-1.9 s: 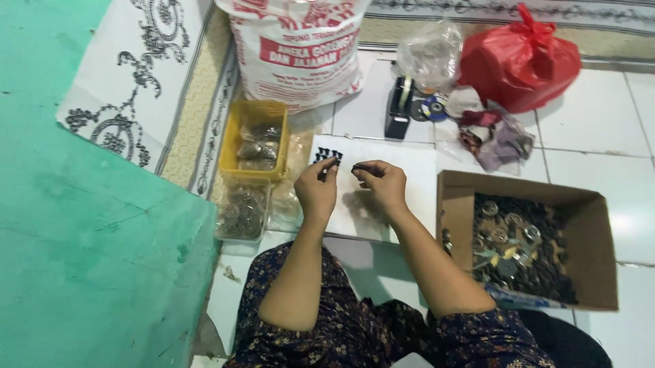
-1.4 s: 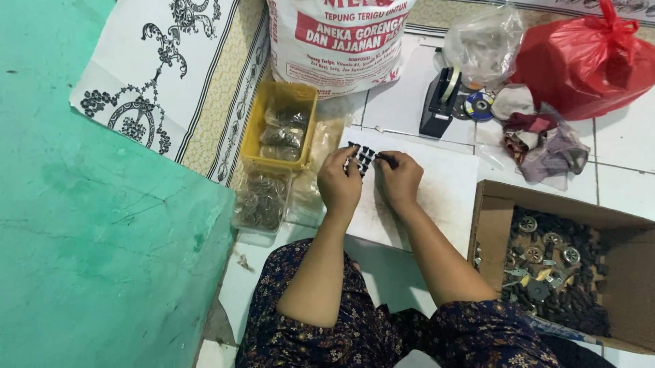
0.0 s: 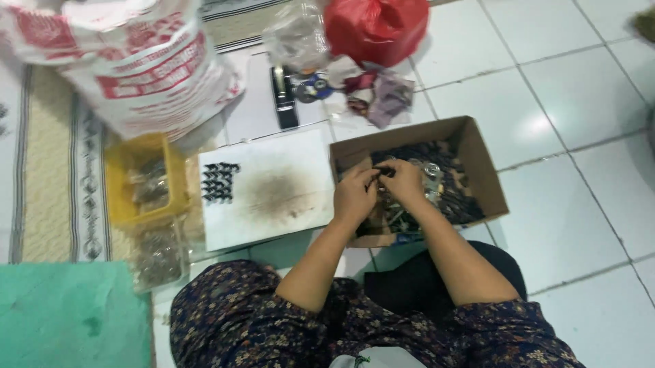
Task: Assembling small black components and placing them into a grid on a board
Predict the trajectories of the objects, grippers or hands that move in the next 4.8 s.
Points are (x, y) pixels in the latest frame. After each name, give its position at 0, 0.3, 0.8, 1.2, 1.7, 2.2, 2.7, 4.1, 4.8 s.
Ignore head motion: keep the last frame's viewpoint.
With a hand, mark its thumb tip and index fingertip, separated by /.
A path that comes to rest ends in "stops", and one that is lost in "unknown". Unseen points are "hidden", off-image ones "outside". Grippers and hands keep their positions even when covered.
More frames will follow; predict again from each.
short black stick: (386, 171) (443, 182) (443, 171) hidden hidden hidden hidden (353, 196) (349, 193)
short dark stick: hidden hidden hidden hidden hidden (393, 166) (390, 175) (327, 208) (321, 207)
left hand: (372, 184)/(377, 173) (408, 196)/(411, 191) (406, 179)/(410, 167) (399, 179)/(402, 170) (395, 182)/(396, 179) (398, 168)/(394, 164) (403, 178)/(396, 174) (338, 214)/(332, 205) (335, 208)/(331, 201)
right hand: (383, 179)/(378, 168) (433, 188)/(438, 181) (441, 178)/(441, 170) (439, 176)/(445, 170) (445, 177)/(446, 170) (418, 175)/(415, 170) (411, 176)/(418, 174) (348, 204)/(347, 195) (342, 203)/(340, 194)

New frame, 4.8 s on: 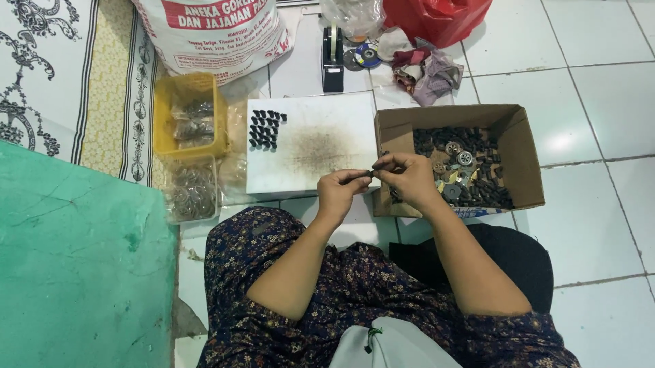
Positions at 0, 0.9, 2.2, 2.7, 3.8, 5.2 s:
small black component: (372, 173) (373, 173) (299, 139) (274, 121) stops
short black stick: (387, 167) hidden (315, 136) (293, 122) (394, 144) hidden
short dark stick: (355, 177) (356, 178) (293, 150) (289, 152) (374, 156) (409, 150)
left hand: (370, 180)/(366, 173) (371, 180)/(367, 173) (299, 155)/(293, 142) (295, 153)/(289, 142) (381, 156)/(383, 144) (417, 151)/(416, 145)
right hand: (377, 176)/(377, 166) (375, 173)/(377, 170) (306, 145)/(310, 138) (285, 127)/(286, 121) (387, 148)/(386, 139) (442, 173)/(445, 173)

